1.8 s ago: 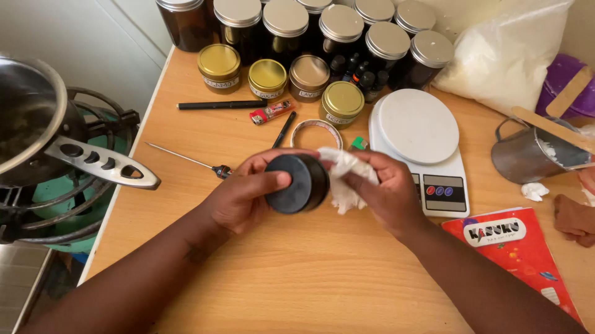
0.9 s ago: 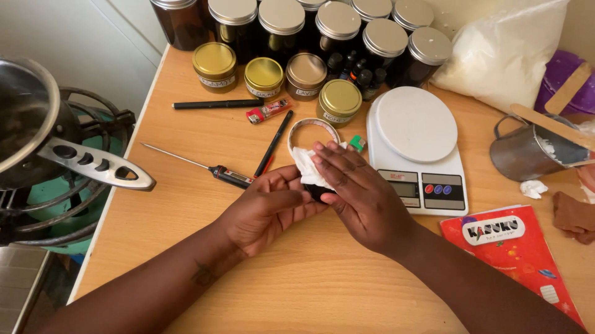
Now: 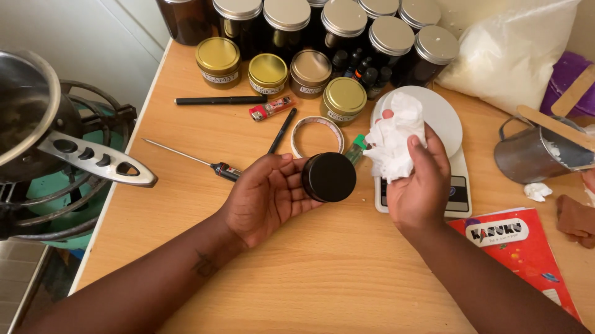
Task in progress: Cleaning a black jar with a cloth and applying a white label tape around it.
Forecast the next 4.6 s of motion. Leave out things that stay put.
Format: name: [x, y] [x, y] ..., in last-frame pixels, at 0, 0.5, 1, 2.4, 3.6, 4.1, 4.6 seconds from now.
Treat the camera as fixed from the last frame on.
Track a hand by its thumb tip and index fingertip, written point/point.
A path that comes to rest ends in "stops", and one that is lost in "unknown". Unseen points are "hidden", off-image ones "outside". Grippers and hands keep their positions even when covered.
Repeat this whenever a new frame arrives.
round black tin jar: [329, 177] [324, 170] [329, 186] [317, 168] [298, 194] [313, 185] [305, 189]
crumpled white wiping cloth: [394, 137] [314, 182] [383, 175] [346, 156] [319, 192] [342, 187] [315, 188]
left hand: [288, 155]/[319, 162] [291, 155]/[318, 169] [323, 191]/[329, 170] [313, 194]/[307, 142] [326, 209]/[316, 180] [321, 204]/[317, 166] [325, 207]/[322, 167]
right hand: [410, 134]/[410, 111] [317, 205]/[310, 189] [391, 157]/[384, 139] [329, 196]/[341, 136] [327, 210]/[316, 200] [340, 178]/[331, 159] [315, 214]/[306, 209]

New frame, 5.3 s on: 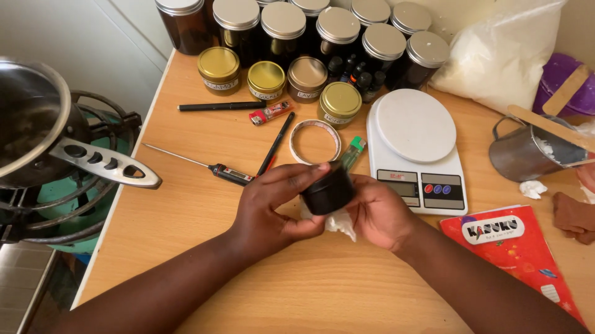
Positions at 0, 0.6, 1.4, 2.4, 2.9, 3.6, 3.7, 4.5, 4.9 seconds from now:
round black tin jar: [327, 189] [319, 173] [310, 174] [321, 172] [299, 184] [337, 174] [333, 170] [313, 177] [303, 178]
crumpled white wiping cloth: [338, 223] [344, 166] [331, 153] [342, 172] [318, 164] [335, 207] [334, 203] [335, 155] [322, 172]
left hand: [329, 211]/[327, 166] [319, 198]/[309, 160] [316, 194]/[303, 161] [321, 197]/[309, 161] [319, 197]/[293, 192] [324, 198]/[320, 160] [322, 194]/[317, 157] [323, 194]/[309, 157] [321, 195]/[305, 159]
right hand: [343, 199]/[328, 186] [341, 192]/[332, 144] [345, 207]/[323, 149] [338, 221]/[336, 145] [328, 227]/[298, 180] [370, 175]/[335, 161] [359, 166]/[335, 157] [340, 181]/[328, 155] [324, 193]/[310, 192]

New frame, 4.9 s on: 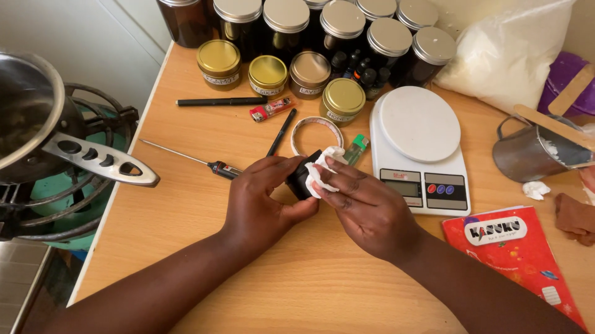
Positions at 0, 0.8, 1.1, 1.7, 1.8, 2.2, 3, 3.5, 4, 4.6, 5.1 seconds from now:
round black tin jar: [303, 177] [310, 160] [310, 160] [309, 160] [309, 160] [308, 159] [314, 178] [304, 164] [317, 175] [309, 171] [309, 167]
crumpled white wiping cloth: [324, 172] [354, 171] [354, 168] [347, 169] [348, 169] [351, 171] [338, 167] [325, 186] [352, 175] [323, 189] [353, 171]
left hand: [322, 195]/[306, 158] [310, 183]/[303, 145] [311, 182]/[303, 144] [311, 182]/[302, 143] [310, 182]/[302, 143] [310, 181]/[300, 143] [324, 198]/[314, 159] [315, 184]/[298, 148] [324, 196]/[314, 156] [322, 194]/[311, 156] [309, 189]/[295, 156]
right hand: [325, 194]/[311, 193] [362, 160]/[360, 132] [369, 154]/[362, 125] [351, 161]/[355, 139] [348, 162]/[352, 132] [347, 175]/[346, 168] [339, 181]/[333, 170] [326, 195]/[319, 187] [351, 176]/[338, 164] [318, 202]/[304, 196] [350, 167]/[345, 155]

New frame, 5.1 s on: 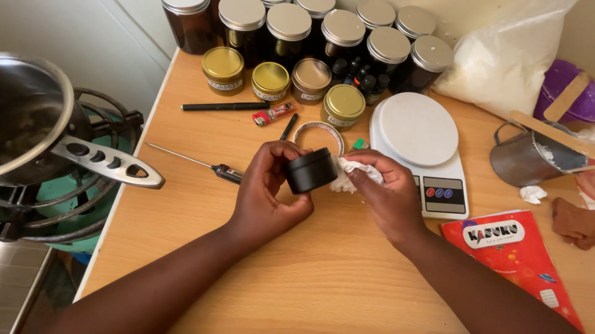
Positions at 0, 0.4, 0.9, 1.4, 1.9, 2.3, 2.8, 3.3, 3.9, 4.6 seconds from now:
round black tin jar: [311, 171] [314, 177] [311, 181] [313, 174] [311, 183] [310, 168] [318, 183] [311, 179] stops
crumpled white wiping cloth: [353, 175] [356, 183] [325, 196] [355, 185] [323, 200] [347, 193] [362, 183] [331, 202] [359, 187] [349, 198]
left hand: [310, 193]/[296, 160] [316, 194]/[315, 160] [321, 198]/[315, 167] [314, 194]/[307, 159] [321, 199]/[319, 170] [312, 189]/[300, 156] [317, 202]/[313, 170] [318, 197]/[309, 172] [316, 199]/[318, 169] [316, 197]/[316, 164]
right hand: [350, 171]/[345, 160] [348, 177]/[340, 166] [323, 211]/[309, 205] [347, 180]/[337, 175] [317, 210]/[308, 205] [343, 189]/[331, 185] [351, 178]/[346, 170] [330, 208]/[318, 207] [353, 180]/[351, 177] [345, 194]/[334, 189]

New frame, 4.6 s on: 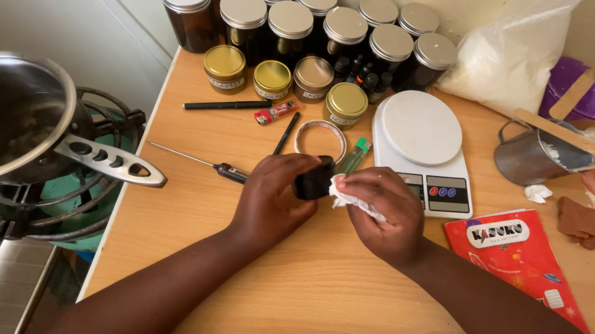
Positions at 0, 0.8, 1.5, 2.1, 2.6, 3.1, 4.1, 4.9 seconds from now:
crumpled white wiping cloth: [351, 197] [363, 176] [333, 179] [365, 188] [321, 189] [358, 188] [333, 175] [342, 195]
left hand: [318, 196]/[318, 162] [313, 196]/[309, 166] [326, 198]/[307, 172] [332, 205]/[312, 179] [307, 203]/[319, 179] [327, 200]/[305, 172] [326, 201]/[305, 173] [333, 201]/[316, 169]
right hand: [347, 193]/[336, 188] [362, 170]/[357, 163] [321, 205]/[320, 200] [353, 183]/[345, 174] [312, 228]/[304, 216] [352, 182]/[345, 176] [336, 189]/[328, 184] [339, 168]/[327, 156]

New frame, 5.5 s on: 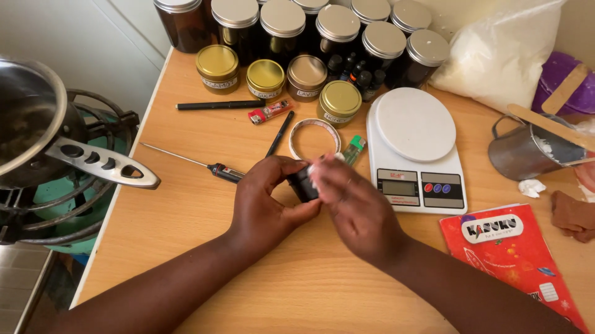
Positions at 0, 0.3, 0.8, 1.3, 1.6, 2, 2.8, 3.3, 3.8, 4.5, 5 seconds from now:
round black tin jar: [305, 183] [327, 182] [326, 172] [323, 193] [322, 196] [326, 197] [323, 235] [323, 235] [320, 212] [312, 210] [310, 210]
crumpled white wiping cloth: [317, 173] [324, 184] [333, 198] [359, 156] [341, 179] [353, 183] [342, 217] [342, 239] [352, 182] [363, 237] [425, 244]
red Kasuku exercise book: [508, 256] [508, 256] [508, 256] [508, 256] [508, 256] [508, 256] [508, 256] [508, 256] [508, 256] [508, 256] [495, 276]
left hand: [318, 198]/[307, 167] [331, 207]/[315, 178] [337, 221]/[327, 182] [311, 198]/[334, 171] [324, 206]/[331, 174] [325, 208]/[336, 172] [339, 258]/[319, 225] [333, 278]/[322, 252] [317, 225]/[336, 169] [331, 221]/[329, 164] [320, 214]/[325, 160]
right hand: [327, 198]/[315, 175] [355, 159]/[319, 161] [347, 156]/[324, 166] [354, 156]/[355, 141] [325, 196]/[311, 169] [328, 209]/[321, 175] [368, 216]/[326, 191] [337, 255]/[309, 216] [365, 189]/[355, 181] [360, 233]/[356, 228] [425, 239]/[417, 231]

